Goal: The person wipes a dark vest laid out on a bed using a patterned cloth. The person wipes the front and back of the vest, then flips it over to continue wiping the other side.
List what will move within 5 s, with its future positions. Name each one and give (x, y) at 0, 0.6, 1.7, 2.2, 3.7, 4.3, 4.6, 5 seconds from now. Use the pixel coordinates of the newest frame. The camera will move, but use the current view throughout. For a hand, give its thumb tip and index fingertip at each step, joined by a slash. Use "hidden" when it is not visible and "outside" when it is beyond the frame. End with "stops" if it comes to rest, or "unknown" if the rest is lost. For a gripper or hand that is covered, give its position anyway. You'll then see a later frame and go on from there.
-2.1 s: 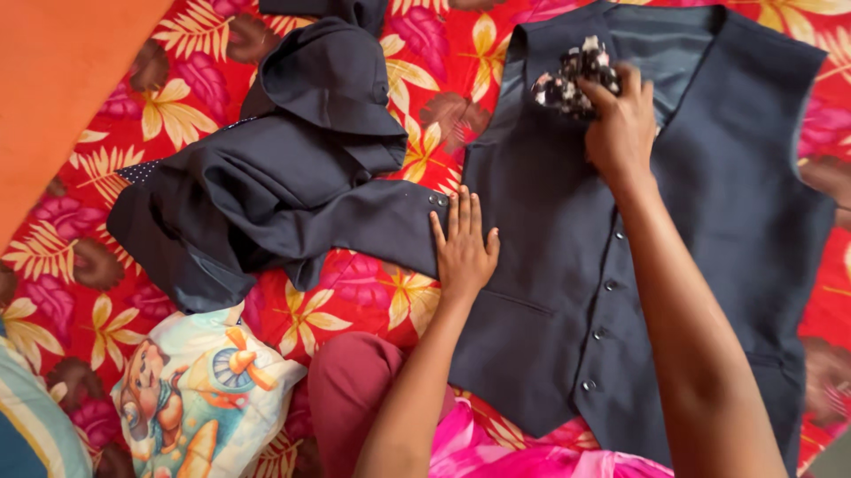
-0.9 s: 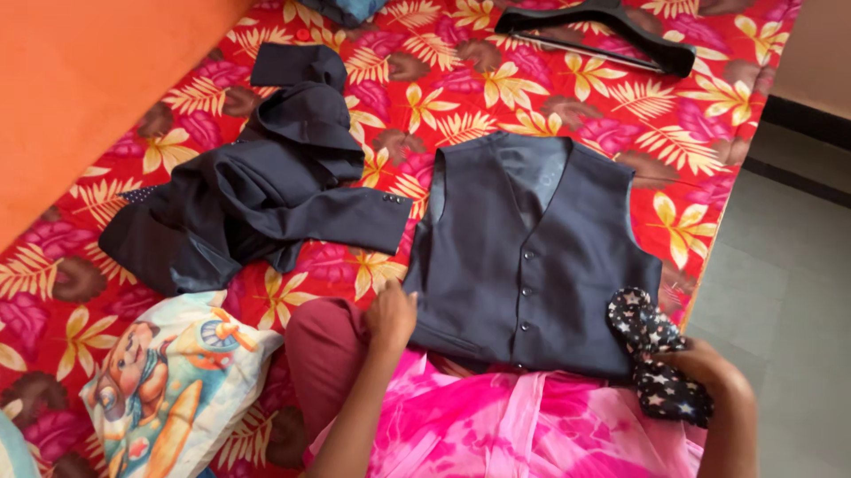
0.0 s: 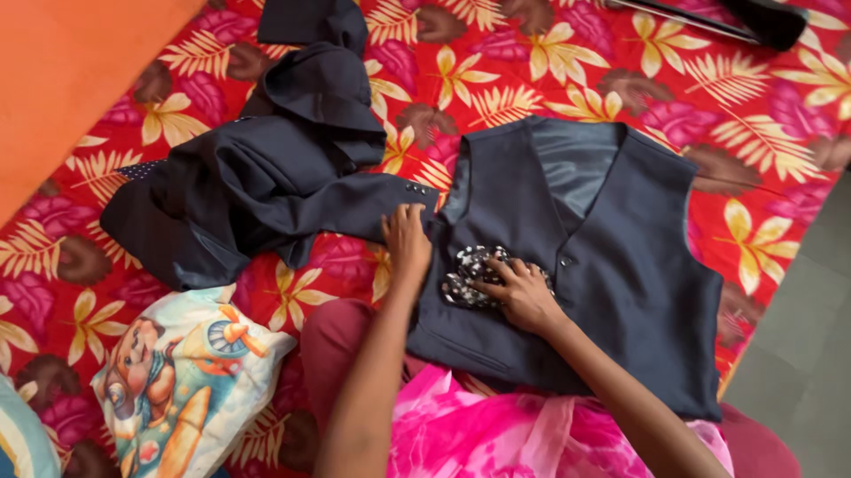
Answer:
black star-patterned cloth: (481, 276) (482, 293) (480, 237) (505, 115) (596, 109) (548, 131) (451, 220) (549, 113)
left hand: (417, 224)/(421, 202) (547, 342)/(561, 314) (501, 253)/(495, 226) (503, 261)/(497, 225) stops
right hand: (503, 302)/(475, 284) (500, 314)/(477, 309) (508, 250)/(480, 233) (512, 142)/(498, 120) (604, 132)/(594, 109) (550, 148)/(546, 129) (469, 234)/(449, 220) (541, 122)/(540, 105)

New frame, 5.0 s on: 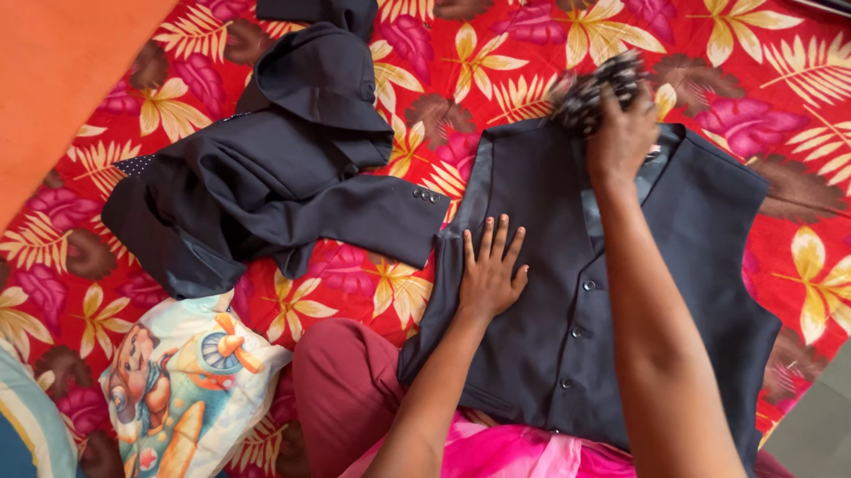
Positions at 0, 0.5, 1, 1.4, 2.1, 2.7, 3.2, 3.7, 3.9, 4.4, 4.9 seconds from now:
black star-patterned cloth: (598, 93) (525, 188) (634, 205) (768, 238) (723, 166) (655, 198) (614, 226) (744, 133) (557, 240) (698, 89) (570, 175)
left hand: (525, 266)/(519, 226) (524, 264)/(517, 226) (600, 283)/(581, 244) (621, 299)/(603, 254) (632, 282)/(645, 241) (634, 281)/(646, 237) (626, 284)/(620, 255) (628, 286)/(641, 243) (635, 284)/(633, 241) (625, 294)/(640, 251) (625, 293)/(639, 250)
right hand: (587, 104)/(588, 82) (552, 208)/(530, 194) (647, 235)/(649, 211) (773, 263)/(775, 240) (727, 179)/(719, 172) (666, 227)/(652, 204) (640, 247)/(614, 229) (724, 161)/(736, 146) (573, 263)/(552, 254) (691, 122)/(694, 95) (606, 198)/(575, 187)

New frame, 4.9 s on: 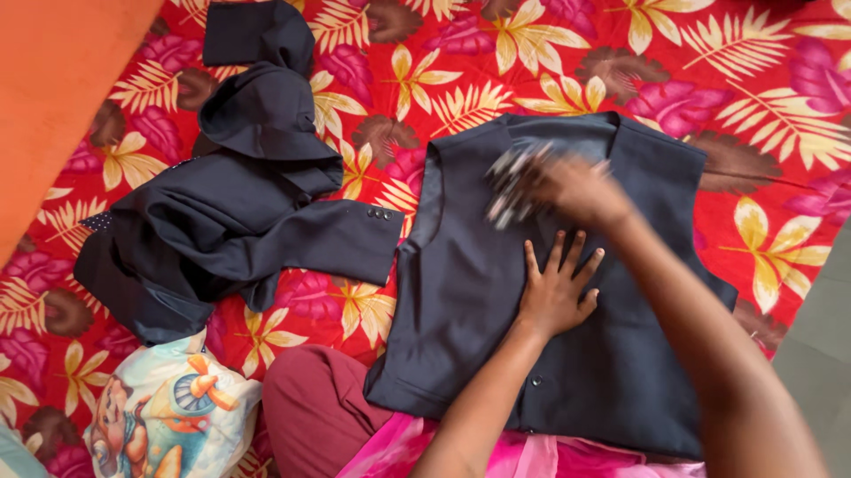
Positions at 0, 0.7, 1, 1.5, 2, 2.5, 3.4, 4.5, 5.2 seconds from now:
black star-patterned cloth: (525, 182) (470, 255) (633, 85) (557, 288) (662, 274) (830, 337) (466, 267) (529, 209) (500, 246)
left hand: (593, 293)/(599, 249) (610, 293)/(611, 248) (602, 291)/(609, 246) (609, 286)/(613, 242) (593, 324)/(578, 282) (594, 337)/(581, 295) (515, 302)/(511, 269) (541, 321)/(534, 273) (544, 312)/(542, 285)
right hand: (564, 200)/(533, 193) (492, 267)/(465, 267) (629, 104)/(620, 87) (571, 308)/(559, 291) (643, 318)/(650, 299) (828, 360)/(836, 339) (489, 288)/(481, 255) (528, 231)/(534, 202) (530, 253)/(531, 219)

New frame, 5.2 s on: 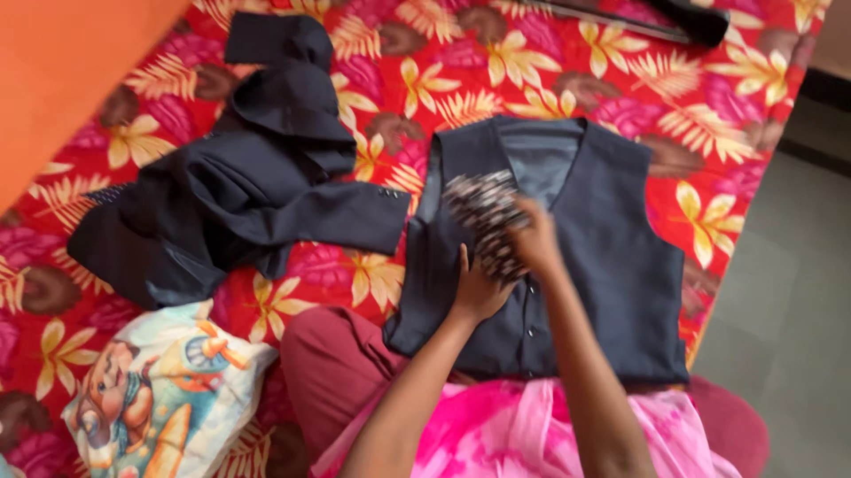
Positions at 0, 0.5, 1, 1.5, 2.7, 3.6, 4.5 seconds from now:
black star-patterned cloth: (487, 216) (608, 237) (539, 240) (573, 226) (515, 254) (510, 238) (576, 262)
left hand: (519, 279)/(519, 248) (548, 287)/(518, 246) (545, 288)/(524, 248) (545, 285)/(537, 247) (540, 286)/(532, 252) (536, 289)/(529, 269) (540, 287)/(536, 256)
right hand: (510, 222)/(511, 192) (609, 254)/(612, 249) (552, 262)/(537, 249) (574, 249)/(555, 230) (524, 272)/(505, 255) (530, 258)/(514, 249) (583, 287)/(575, 269)

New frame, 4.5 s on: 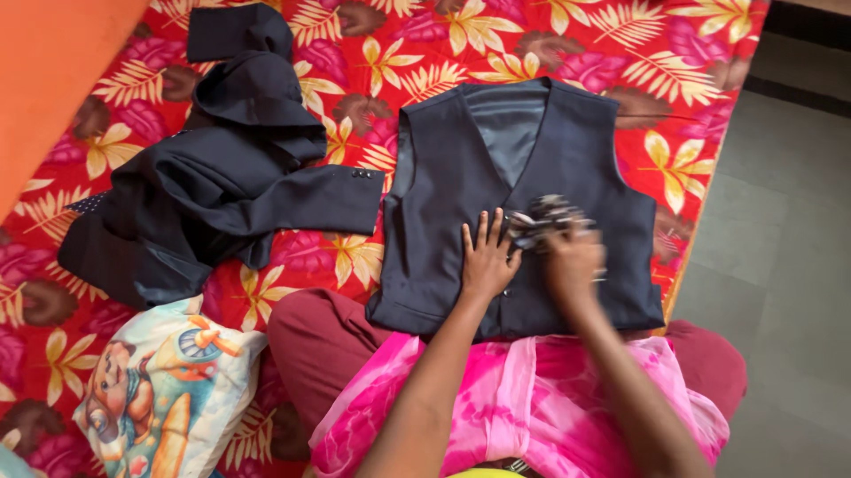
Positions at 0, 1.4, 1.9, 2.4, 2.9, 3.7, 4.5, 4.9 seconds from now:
black star-patterned cloth: (551, 224) (588, 206) (464, 227) (504, 199) (437, 235) (731, 240) (635, 207) (503, 211)
left hand: (519, 253)/(512, 223) (524, 280)/(495, 244) (542, 302)/(522, 259) (535, 301)/(518, 261) (535, 305)/(524, 267) (535, 305)/(524, 267) (512, 271)/(501, 237) (518, 248)/(512, 222)
right hand: (559, 248)/(551, 231) (592, 231)/(586, 212) (455, 241)/(456, 232) (526, 220)/(527, 203) (435, 252)/(432, 250) (721, 260)/(731, 238) (653, 221)/(647, 210) (515, 232)/(504, 220)

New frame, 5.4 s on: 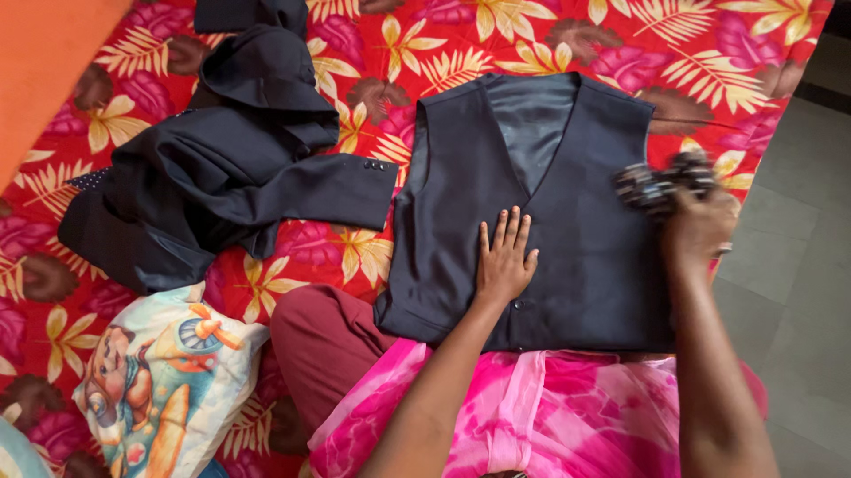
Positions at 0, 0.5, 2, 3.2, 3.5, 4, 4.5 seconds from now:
black star-patterned cloth: (665, 185) (494, 237) (664, 131) (456, 191) (446, 198) (459, 98) (502, 158)
left hand: (535, 252)/(525, 214) (534, 250)/(525, 215) (544, 248)/(524, 211) (536, 260)/(528, 232) (539, 258)/(531, 227) (538, 255)/(533, 216) (535, 259)/(532, 219)
right hand: (686, 201)/(682, 189) (508, 250)/(494, 240) (653, 157)/(652, 138) (482, 190)/(466, 185) (473, 196)/(451, 195) (480, 120)/(458, 106) (530, 168)/(508, 164)

